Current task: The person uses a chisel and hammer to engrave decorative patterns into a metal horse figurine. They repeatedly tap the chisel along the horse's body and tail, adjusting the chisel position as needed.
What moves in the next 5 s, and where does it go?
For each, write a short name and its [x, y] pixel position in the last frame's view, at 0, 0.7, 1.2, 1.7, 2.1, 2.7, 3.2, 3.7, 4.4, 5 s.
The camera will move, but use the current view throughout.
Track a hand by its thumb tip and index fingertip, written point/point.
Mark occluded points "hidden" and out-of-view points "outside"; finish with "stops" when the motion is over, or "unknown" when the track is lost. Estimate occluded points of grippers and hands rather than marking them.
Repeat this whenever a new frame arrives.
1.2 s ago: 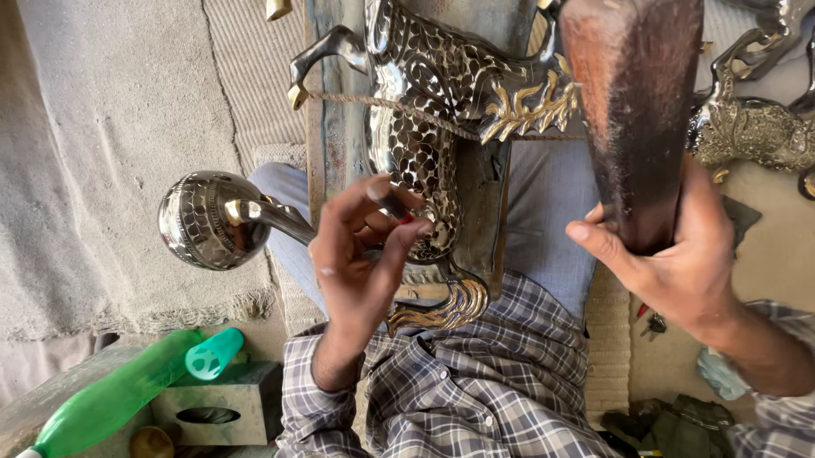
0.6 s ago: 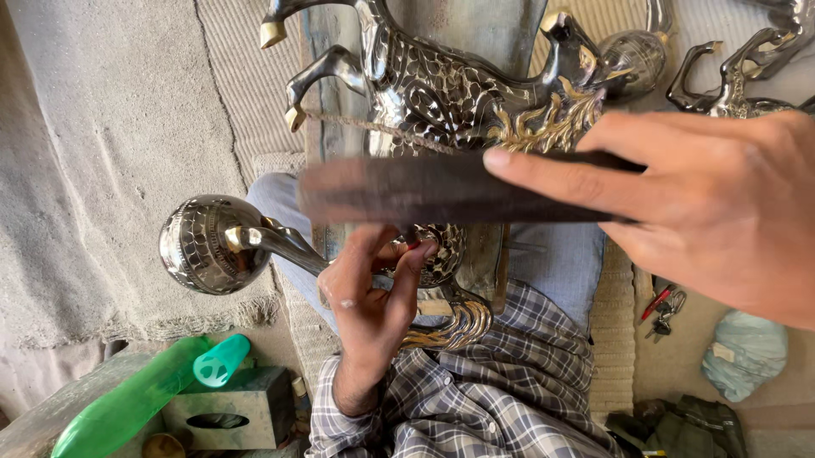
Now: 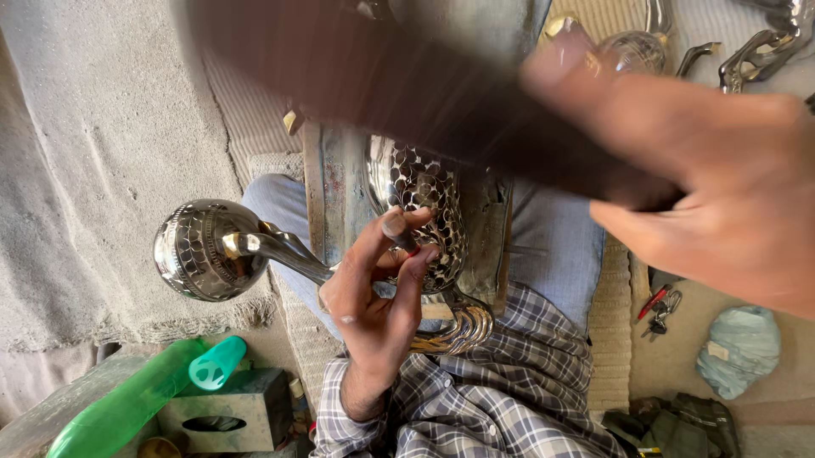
dark wooden mallet stick: [439, 102] [456, 168] [471, 179] [478, 204] [472, 294] [456, 297] [457, 256] [438, 257] [469, 267] [465, 251]
small metal chisel: [402, 235] [403, 234] [404, 233] [387, 279] hidden hidden hidden hidden hidden hidden
left hand: [421, 249]/[396, 213] [421, 247]/[396, 210] [416, 250]/[397, 218] [417, 279]/[376, 264] [400, 274]/[388, 261] [409, 269]/[383, 258] [412, 267]/[384, 256] [420, 265]/[398, 258] [415, 261]/[398, 260] [419, 261]/[412, 252]
right hand: [601, 190]/[523, 113] [592, 195]/[492, 131] [619, 186]/[513, 128] [589, 230]/[550, 192] [608, 257]/[555, 302] [597, 272]/[539, 294] [651, 249]/[580, 258] [595, 243]/[534, 247] [596, 231]/[528, 233] [589, 222]/[529, 224]

